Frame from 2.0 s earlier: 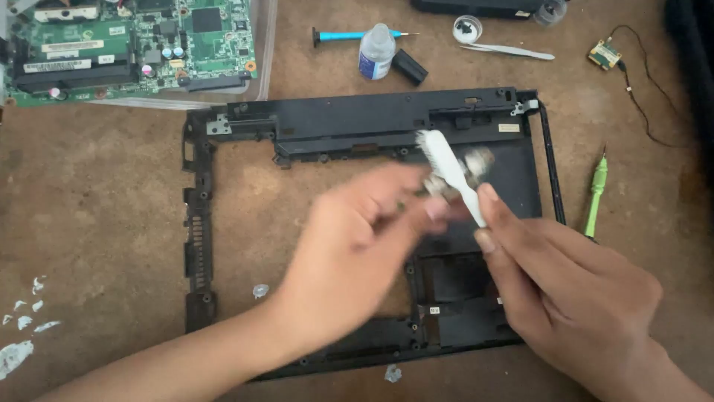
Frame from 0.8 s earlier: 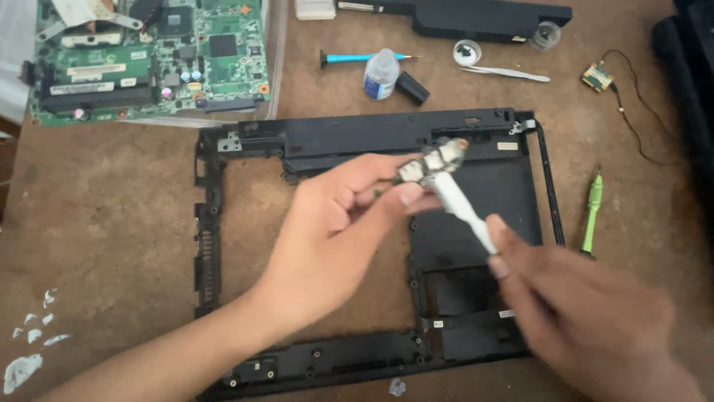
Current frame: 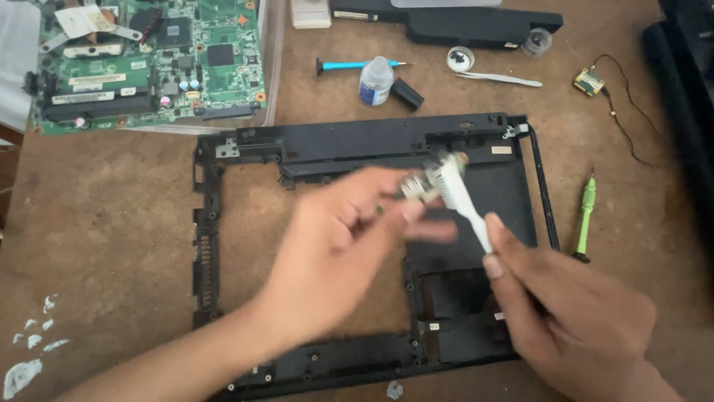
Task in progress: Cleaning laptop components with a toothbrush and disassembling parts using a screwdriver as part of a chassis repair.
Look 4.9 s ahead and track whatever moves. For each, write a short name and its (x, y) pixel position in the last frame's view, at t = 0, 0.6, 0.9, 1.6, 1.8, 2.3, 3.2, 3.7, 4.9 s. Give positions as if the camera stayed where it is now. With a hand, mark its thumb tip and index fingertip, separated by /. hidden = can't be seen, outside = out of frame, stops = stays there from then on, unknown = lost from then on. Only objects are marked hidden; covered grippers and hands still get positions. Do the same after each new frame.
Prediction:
white toothbrush: (464, 203) (469, 197) (464, 214) (491, 232) (490, 229) (473, 226) (467, 252) (470, 230) (464, 232)
small green USB port board: (430, 182) (436, 196) (428, 182) (444, 184) (447, 196) (423, 177) (418, 193) (425, 197) (411, 187)
left hand: (418, 210)/(444, 189) (425, 220)/(449, 191) (411, 207)/(438, 188) (419, 218)/(446, 182) (430, 231)/(447, 196) (402, 201)/(427, 189) (415, 203)/(434, 198) (421, 212)/(432, 217) (414, 207)/(404, 225)
right hand: (501, 253)/(493, 223) (504, 241)/(500, 221) (497, 259)/(491, 236) (528, 288)/(517, 241) (515, 274)/(511, 244) (510, 268)/(502, 250) (507, 294)/(490, 263) (503, 262)/(495, 246) (516, 246)/(488, 232)

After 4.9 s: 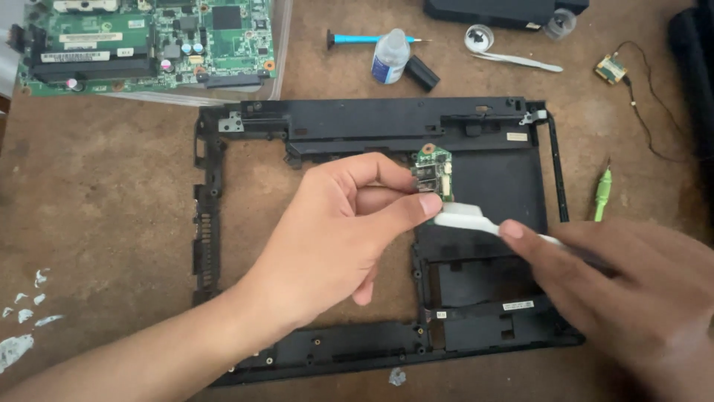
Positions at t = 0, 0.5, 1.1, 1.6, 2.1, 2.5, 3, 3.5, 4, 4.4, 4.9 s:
white toothbrush: (484, 224) (491, 245) (485, 205) (506, 239) (517, 225) (531, 215) (573, 231) (571, 274) (587, 244) (540, 260) (497, 249)
small green USB port board: (433, 175) (455, 199) (438, 176) (442, 178) (457, 200) (477, 213) (491, 273) (506, 295) (485, 241) (471, 242) (465, 232)
left hand: (436, 196)/(424, 215) (451, 215)/(438, 230) (435, 198)/(430, 207) (439, 196)/(429, 210) (447, 213)/(449, 224) (459, 230)/(475, 222) (448, 294)/(446, 276) (455, 314)/(500, 302) (478, 265)/(483, 246) (464, 260)/(448, 289) (451, 248)/(450, 270)
right hand: (538, 241)/(511, 226) (505, 240)/(470, 240) (524, 195)/(564, 225) (541, 241)/(572, 245) (581, 235)/(556, 220) (579, 215)/(562, 227) (618, 240)/(579, 226) (511, 310)/(517, 303) (569, 287)/(542, 239) (589, 272)/(544, 242) (536, 261)/(551, 262)

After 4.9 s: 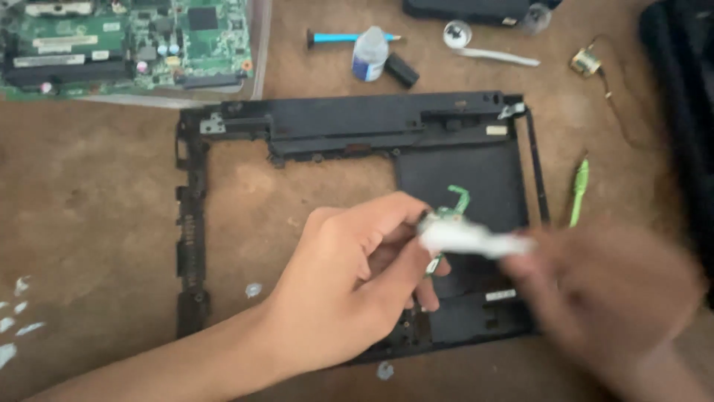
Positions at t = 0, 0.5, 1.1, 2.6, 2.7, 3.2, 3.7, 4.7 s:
white toothbrush: (482, 241) (476, 225) (465, 244) (485, 199) (462, 240) (488, 238) (493, 260) (496, 259)
small green USB port board: (442, 223) (417, 217) (415, 211) (432, 238) (439, 233) (417, 258) (451, 253) (444, 252)
left hand: (430, 240)/(429, 261) (413, 209)/(417, 232) (408, 204)/(400, 227) (430, 230)/(424, 251) (426, 253)/(434, 253) (431, 267)/(418, 267) (434, 275)/(426, 270) (422, 263)/(404, 271)
right hand: (518, 252)/(534, 253) (512, 230)/(524, 238) (494, 247)/(514, 235) (520, 207)/(540, 209) (497, 247)/(512, 237) (526, 251)/(530, 222) (522, 272)/(540, 243) (520, 265)/(547, 250)

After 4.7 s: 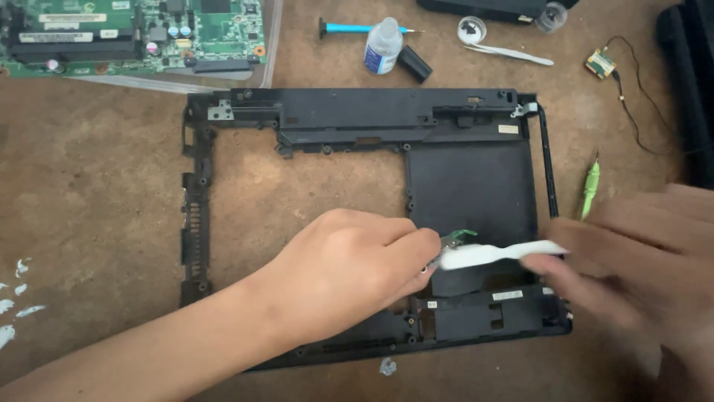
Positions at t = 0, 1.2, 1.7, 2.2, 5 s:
white toothbrush: (500, 254) (521, 247) (519, 246) (519, 251) (665, 268)
small green USB port board: (448, 245) (450, 237) (455, 235) (464, 240) (493, 282)
left hand: (425, 255)/(407, 262) (428, 248)/(435, 229) (423, 236)/(436, 223) (437, 236)/(443, 232) (465, 268)/(448, 279)
right hand: (524, 260)/(553, 246) (554, 263)/(572, 250) (549, 252)/(574, 239) (546, 254)/(564, 238) (686, 279)/(682, 240)

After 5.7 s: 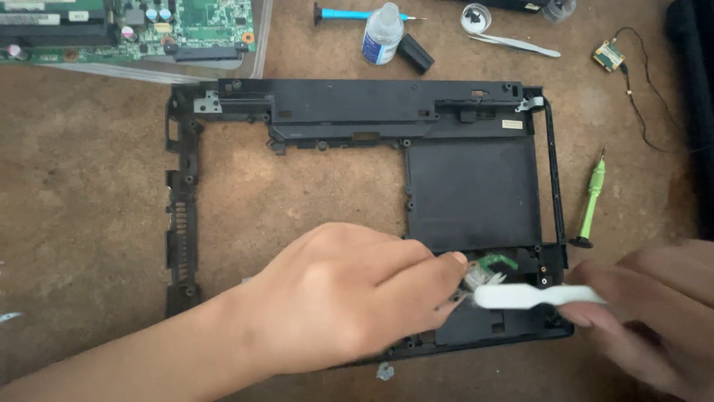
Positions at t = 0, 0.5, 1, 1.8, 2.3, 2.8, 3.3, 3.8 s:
white toothbrush: (539, 295) (567, 345) (550, 218) (503, 201) (527, 179) (528, 163) (482, 210) (533, 208)
small green USB port board: (477, 276) (475, 292) (458, 292) (428, 218) (428, 200) (412, 175) (429, 187) (430, 201)
left hand: (456, 294)/(456, 268) (465, 311)/(466, 279) (463, 306)/(450, 308) (440, 237)/(426, 249) (437, 221)/(414, 232) (424, 193)/(405, 213) (433, 200)/(412, 224) (440, 213)/(420, 235)
right hand: (577, 316)/(573, 287) (608, 353)/(585, 301) (588, 261)/(600, 238) (523, 218)/(542, 218) (539, 205)/(556, 200) (548, 181)/(566, 193) (524, 202)/(541, 201) (543, 205)/(553, 200)

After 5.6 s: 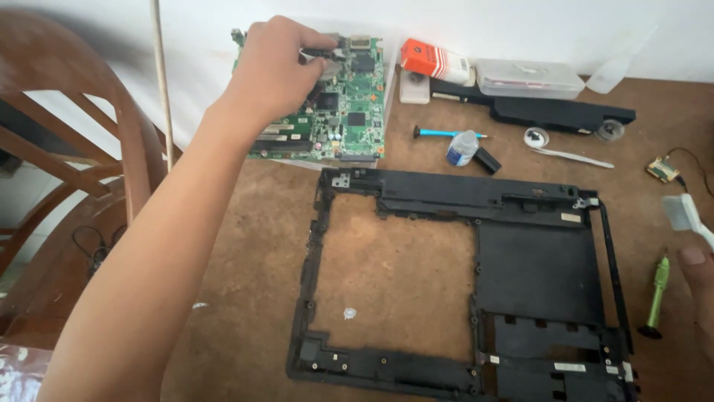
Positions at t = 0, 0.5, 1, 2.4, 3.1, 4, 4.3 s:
white toothbrush: (697, 223) outside outside outside (702, 383) (601, 334) (557, 245)
small green USB port board: (326, 60) (352, 88) stops
black ribbon cable with white labels: (558, 366) (558, 366) (558, 366) (555, 393) (589, 349) (509, 347) (477, 286)
left hand: (319, 57)/(332, 43) (347, 96)/(364, 73) (514, 281)/(463, 282) (506, 391)/(504, 335) (477, 396)/(459, 331) (484, 347)/(486, 344) (438, 292)/(436, 293)

